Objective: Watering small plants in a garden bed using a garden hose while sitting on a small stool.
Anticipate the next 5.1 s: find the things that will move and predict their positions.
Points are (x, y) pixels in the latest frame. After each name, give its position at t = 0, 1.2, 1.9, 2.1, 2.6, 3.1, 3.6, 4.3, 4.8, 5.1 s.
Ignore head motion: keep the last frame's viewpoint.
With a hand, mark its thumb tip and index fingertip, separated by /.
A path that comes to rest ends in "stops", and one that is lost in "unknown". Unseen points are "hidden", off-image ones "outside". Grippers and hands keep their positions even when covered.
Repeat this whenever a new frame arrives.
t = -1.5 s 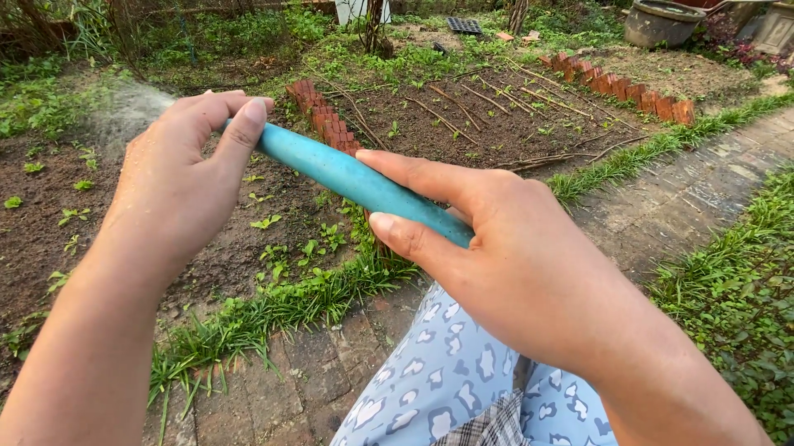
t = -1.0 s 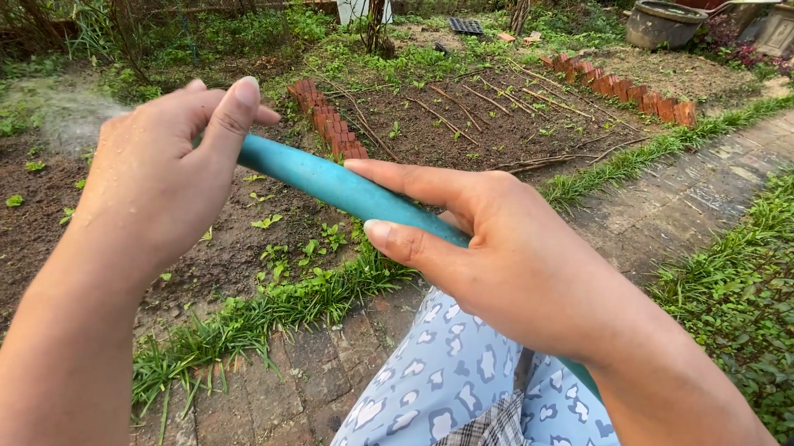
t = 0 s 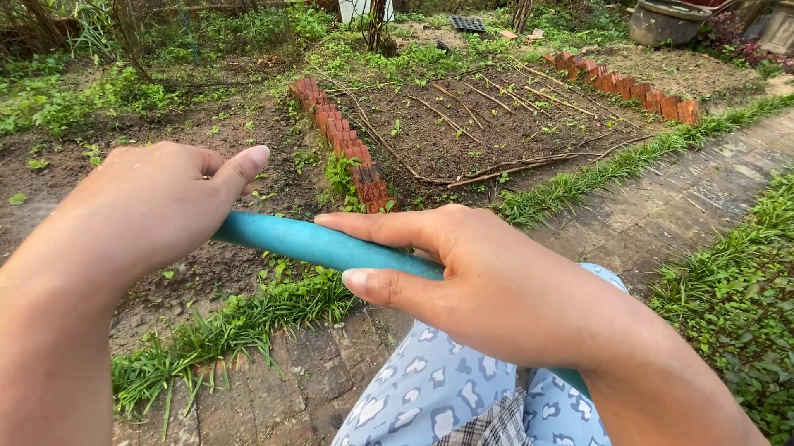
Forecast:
blue garden hose: (323, 245) (323, 256) (342, 215) (347, 209) (353, 193) (345, 201) (336, 222) (318, 250) (310, 259) (311, 259)
left hand: (262, 147)/(228, 231) (268, 163)/(225, 236) (265, 127)/(255, 173) (268, 123)/(262, 158) (262, 103)/(260, 143) (232, 77)/(236, 128) (227, 100)/(214, 161) (234, 155)/(203, 215) (229, 165)/(194, 215) (230, 166)/(193, 217)
right hand: (352, 280)/(315, 226) (351, 289)/(316, 234) (373, 256)/(334, 193) (373, 249)/(342, 184) (379, 240)/(354, 173) (377, 248)/(344, 187) (365, 262)/(329, 208) (345, 286)/(312, 237) (340, 294)/(301, 247) (339, 299)/(300, 249)

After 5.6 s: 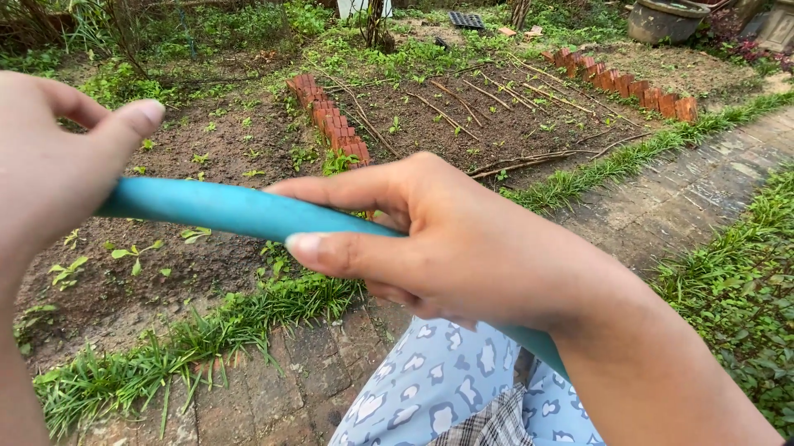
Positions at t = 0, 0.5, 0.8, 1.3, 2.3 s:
blue garden hose: (261, 214) (233, 204) (231, 203) (228, 199) (189, 5)
left hand: (159, 110)/(121, 166) (110, 79)/(76, 110) (110, 76)/(77, 109) (96, 62)/(69, 94) unknown
right hand: (295, 253)/(256, 205) (255, 239)/(226, 186) (254, 241)/(220, 188) (253, 240)/(214, 187) (179, 30)/outside

